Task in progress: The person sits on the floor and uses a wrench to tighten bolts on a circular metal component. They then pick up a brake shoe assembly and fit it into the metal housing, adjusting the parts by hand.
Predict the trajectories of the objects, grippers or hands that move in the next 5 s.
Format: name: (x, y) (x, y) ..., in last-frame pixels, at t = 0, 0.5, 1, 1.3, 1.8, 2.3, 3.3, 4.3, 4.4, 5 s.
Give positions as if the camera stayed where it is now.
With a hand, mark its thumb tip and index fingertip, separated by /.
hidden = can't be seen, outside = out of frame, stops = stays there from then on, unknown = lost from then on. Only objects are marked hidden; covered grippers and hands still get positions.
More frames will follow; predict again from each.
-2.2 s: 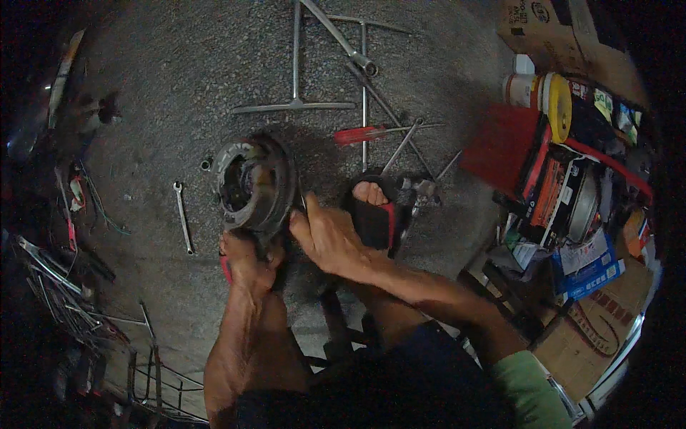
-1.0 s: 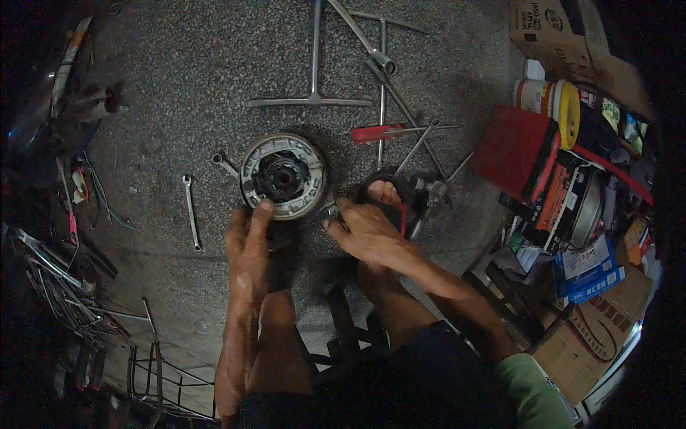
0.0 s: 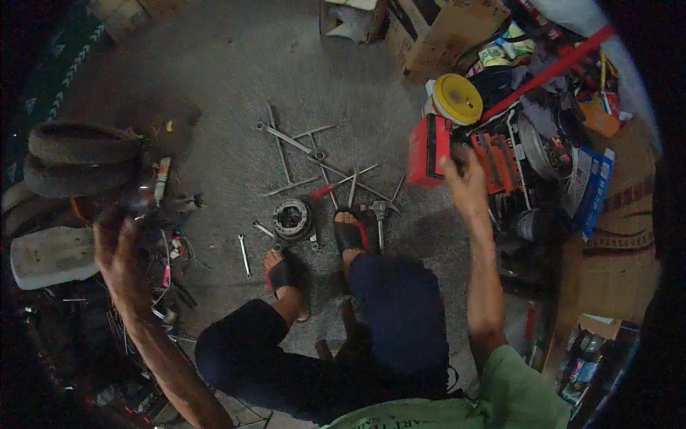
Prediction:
left hand: (123, 220)/(127, 214) (282, 256)/(316, 257) (330, 285)/(313, 269) (307, 272)/(330, 273) (125, 405)/(122, 362) (170, 346)/(179, 317) (172, 346)/(179, 330) (271, 241)/(266, 240) (273, 237)/(265, 234) (308, 241)/(284, 198)
right hand: (442, 160)/(453, 143) (303, 268)/(306, 253) (332, 252)/(319, 253) (352, 251)/(328, 258) (505, 302)/(483, 282) (454, 277)/(445, 273) (419, 286)/(421, 277) (355, 227)/(363, 228) (351, 225)/(359, 226) (358, 240)/(368, 241)

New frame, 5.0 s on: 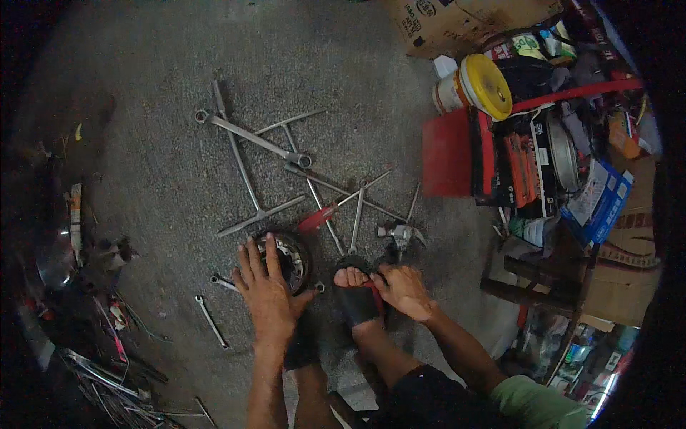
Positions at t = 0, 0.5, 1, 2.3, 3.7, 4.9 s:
red-handled screwdriver: (340, 204) (340, 204) (340, 204) (340, 204) (340, 204) (359, 289)
claw hammer: (400, 250) (396, 258) (410, 286) (404, 288) (406, 320) (406, 320)
left hand: (310, 293)/(267, 237) (298, 289)/(271, 233) (296, 293)/(267, 244) (265, 348)/(229, 340) (237, 291)/(229, 290) (293, 302)/(253, 244)
right hand: (375, 278)/(384, 276) (385, 275)/(402, 273) (400, 301)/(410, 290) (413, 280)/(418, 267) (377, 271)/(385, 268) (385, 310)/(377, 291)

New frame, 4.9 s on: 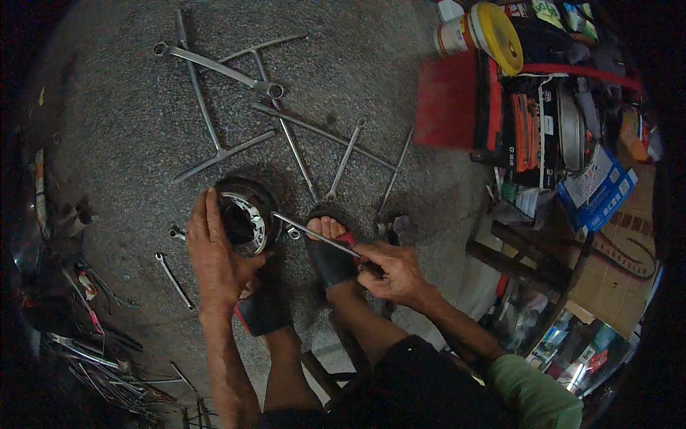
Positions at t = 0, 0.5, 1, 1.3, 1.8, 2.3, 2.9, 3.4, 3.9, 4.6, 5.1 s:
red-handled screwdriver: (334, 245) (329, 242) (328, 227) (325, 227) (322, 232) (325, 225) (313, 231) (313, 235) (313, 242) (311, 253) (322, 234)
left hand: (259, 257)/(211, 190) (252, 257)/(213, 191) (248, 259)/(210, 192) (246, 260)/(211, 192) (244, 261)/(212, 192) (254, 259)/(210, 191) (266, 254)/(207, 220) (270, 253)/(216, 228) (272, 254)/(212, 225) (262, 257)/(214, 194) (264, 255)/(210, 194)
right hand: (364, 269)/(355, 246) (364, 267)/(348, 240) (354, 242)/(331, 223) (346, 243)/(325, 220) (345, 250)/(322, 226) (348, 250)/(322, 219) (332, 249)/(313, 219) (338, 259)/(316, 222) (339, 264)/(319, 233) (335, 279)/(312, 237) (359, 256)/(332, 223)

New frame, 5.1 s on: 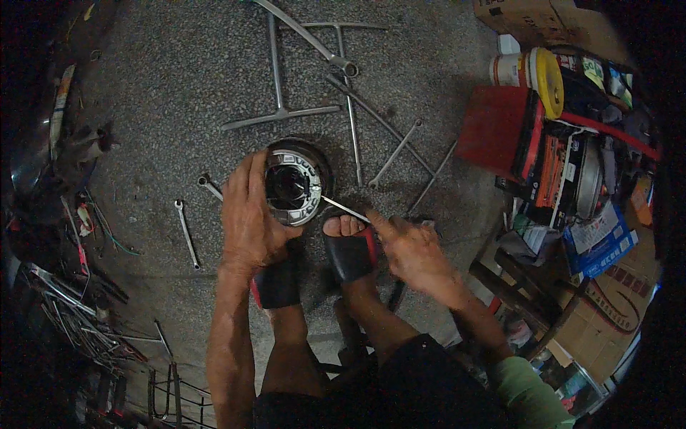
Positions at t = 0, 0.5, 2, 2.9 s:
pair of curved brake shoes: (287, 188) (288, 187) (279, 148) (196, 130)
red-handled screwdriver: (362, 218) (347, 207) (387, 216) (384, 220)
left hand: (295, 226)/(261, 149) (306, 226)/(253, 154) (277, 185)/(273, 146) (192, 148)/(176, 153)
right hand: (389, 248)/(373, 210) (382, 232)/(359, 200) (391, 245)/(394, 226) (390, 243)/(393, 226)

